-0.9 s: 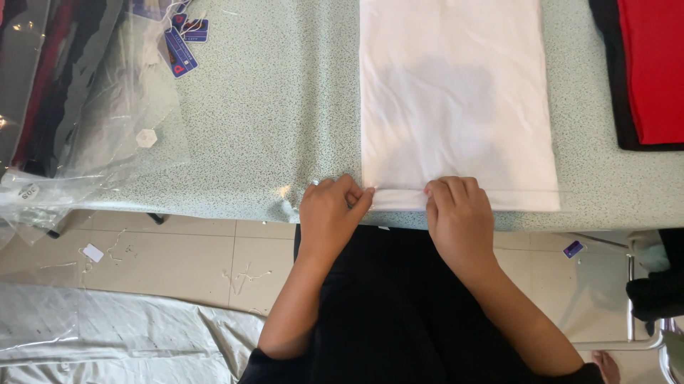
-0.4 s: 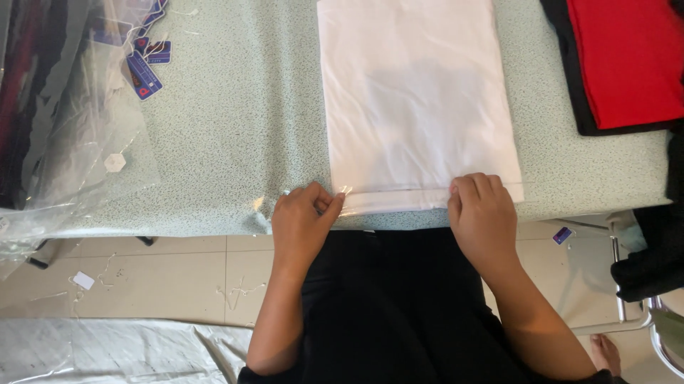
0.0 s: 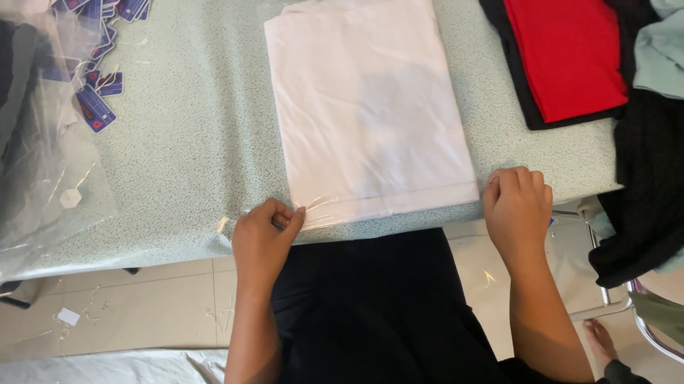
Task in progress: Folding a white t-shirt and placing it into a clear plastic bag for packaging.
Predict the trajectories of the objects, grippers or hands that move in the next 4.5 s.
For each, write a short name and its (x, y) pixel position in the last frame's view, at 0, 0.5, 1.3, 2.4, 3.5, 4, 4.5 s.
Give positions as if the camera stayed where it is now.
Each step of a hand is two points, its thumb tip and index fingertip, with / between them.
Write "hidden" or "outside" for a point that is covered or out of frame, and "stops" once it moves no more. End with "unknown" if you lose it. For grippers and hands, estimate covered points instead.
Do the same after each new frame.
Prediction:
white t-shirt in clear plastic bag: (370, 107) (373, 103) (373, 103) (373, 103) (427, 35) (349, 131) (325, 150)
left hand: (305, 213)/(292, 219) (350, 231)/(338, 211) (353, 235)/(313, 206) (360, 252)/(353, 254) (348, 252)/(345, 250) (328, 269)/(334, 252) (340, 252)/(360, 252)
right hand: (493, 181)/(492, 187) (509, 189)/(496, 187) (505, 181)/(494, 185) (355, 233)/(370, 159) outside (451, 193)/(423, 173) (389, 259)/(372, 254)

